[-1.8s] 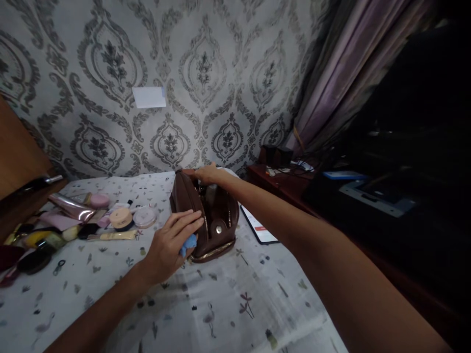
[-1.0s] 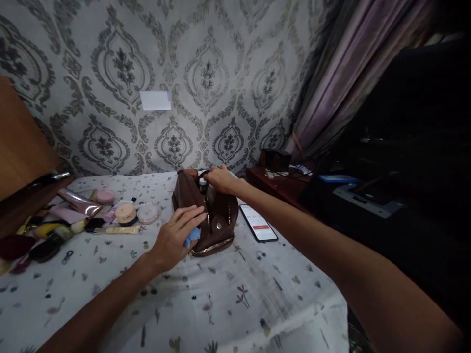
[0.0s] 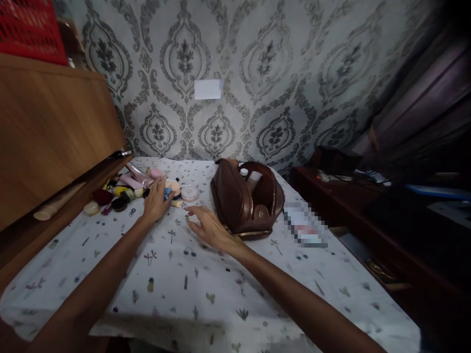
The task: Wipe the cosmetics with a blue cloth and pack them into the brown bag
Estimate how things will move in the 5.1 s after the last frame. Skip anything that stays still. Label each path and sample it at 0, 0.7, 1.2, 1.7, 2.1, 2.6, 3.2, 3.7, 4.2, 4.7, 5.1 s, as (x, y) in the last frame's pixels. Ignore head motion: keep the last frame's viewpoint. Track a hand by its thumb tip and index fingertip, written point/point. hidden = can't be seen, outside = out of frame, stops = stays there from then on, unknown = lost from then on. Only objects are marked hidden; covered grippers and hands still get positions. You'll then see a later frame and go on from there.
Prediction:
blue cloth: (168, 192) (167, 195) (172, 204) (178, 211) (175, 199) (178, 199) (180, 208) (187, 206) (188, 206) (189, 204) (189, 209)
navy jar with peach lid: (174, 189) (172, 190) (182, 195) (190, 203) (192, 206) (185, 214) (193, 208) (197, 207) (199, 204) (194, 212) (193, 215)
left hand: (173, 191)/(166, 176) (175, 193)/(168, 186) (181, 193)/(180, 186) (187, 194)/(188, 196) (174, 185)/(176, 183) (189, 195)/(191, 201) (191, 201)/(193, 194) (199, 209)/(195, 201) (200, 212)/(196, 198) (194, 203)/(197, 197) (198, 210)/(199, 203)
right hand: (189, 222)/(182, 211) (188, 218)/(184, 210) (188, 209)/(192, 198) (195, 204)/(193, 201) (196, 203)/(196, 201) (186, 218)/(186, 203) (199, 202)/(199, 197) (196, 205)/(197, 198) (196, 205)/(202, 194) (186, 222)/(193, 196) (186, 222)/(190, 209)

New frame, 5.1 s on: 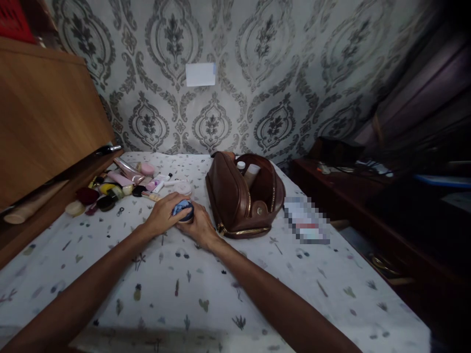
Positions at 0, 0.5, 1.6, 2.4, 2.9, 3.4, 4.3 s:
blue cloth: (181, 207) (184, 210) (180, 204) (177, 206) (174, 206) (172, 204) (171, 202)
left hand: (190, 208)/(192, 200) (192, 211)/(195, 199) (185, 206)/(190, 196) (185, 201)/(182, 207) (185, 206)/(186, 203) stops

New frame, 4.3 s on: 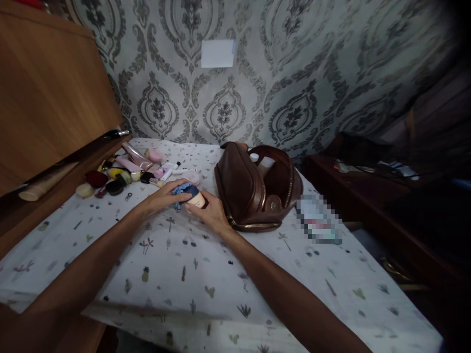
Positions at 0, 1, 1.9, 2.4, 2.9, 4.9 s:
blue cloth: (180, 190) (194, 183) (197, 197) (195, 190) (185, 197) (241, 196)
navy jar with peach lid: (195, 197) (194, 196) (203, 195) (210, 186) (204, 194) hidden
left hand: (192, 195)/(195, 189) (200, 212)/(199, 174) (199, 204)/(206, 196) (196, 196)/(202, 196) (190, 180)/(194, 181) (228, 200)/(261, 202)
right hand: (185, 204)/(192, 202) (195, 193)/(197, 188) (206, 183)/(201, 188) (217, 183)/(206, 184) (212, 179)/(202, 190) unknown

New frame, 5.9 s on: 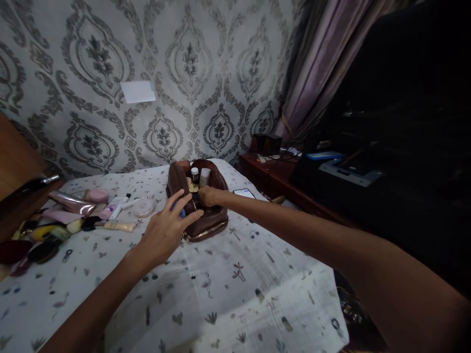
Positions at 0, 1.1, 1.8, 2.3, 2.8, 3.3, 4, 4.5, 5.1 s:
blue cloth: (181, 211) (176, 228) (140, 210) (139, 223) (132, 231) (141, 225) (133, 218) (122, 218) (66, 207)
round pale pink compact: (144, 207) (144, 207) (147, 207) (150, 217) (149, 220) (150, 217) (152, 213) stops
left hand: (174, 221)/(200, 212) (166, 225)/(186, 205) (136, 205)/(137, 202) (139, 220)/(145, 210) (136, 224)/(139, 217) (139, 218)/(143, 207) (126, 216)/(135, 209) (115, 217)/(122, 209) (66, 210)/(57, 210)
right hand: (198, 203)/(196, 199) (210, 239)/(201, 222) (159, 241)/(151, 228) (158, 234)/(157, 214) (155, 238)/(153, 215) (156, 239)/(153, 217) (153, 242)/(147, 236) (152, 244)/(146, 240) (153, 244)/(146, 240)

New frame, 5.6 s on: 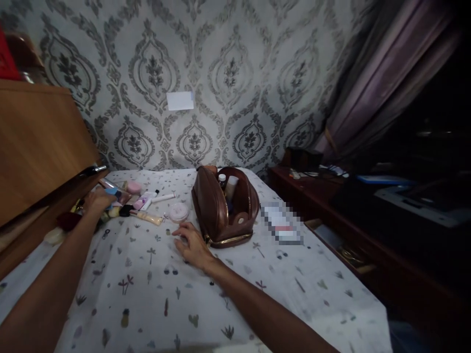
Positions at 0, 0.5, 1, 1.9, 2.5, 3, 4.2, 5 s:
blue cloth: (117, 193) (126, 195) (131, 200) (137, 205) (159, 216) (168, 223) (167, 236) (166, 235)
pink tube with silver cap: hidden (139, 203) (145, 208) (141, 219) (153, 230) (143, 235) hidden (172, 234)
right hand: (175, 242)/(169, 235) (176, 242)/(170, 236) (175, 241)/(169, 236) (174, 241)/(169, 237) (165, 243)/(166, 229) (157, 255)/(165, 247) (169, 247)/(171, 245) (170, 235)/(172, 232)

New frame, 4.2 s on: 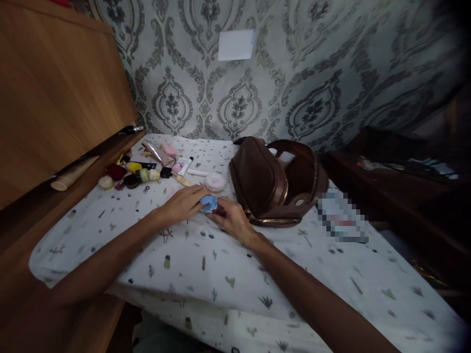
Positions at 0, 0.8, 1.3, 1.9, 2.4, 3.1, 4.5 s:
blue cloth: (209, 203) (207, 201) (202, 205) (194, 198) (205, 201) (212, 197) (194, 204)
pink tube with silver cap: hidden (214, 202) (208, 202) (204, 199) (212, 200) hidden (220, 221)
left hand: (206, 202)/(210, 202) (201, 202)/(210, 197) (202, 203)/(212, 193) (196, 199)/(201, 191) (207, 204)/(210, 191) (212, 201)/(215, 185) (198, 188)/(207, 181)
right hand: (209, 213)/(211, 212) (213, 202)/(213, 200) (215, 197)/(216, 203) (211, 205)/(214, 197) (215, 198)/(217, 203) (215, 201)/(214, 201) (211, 201)/(206, 208)

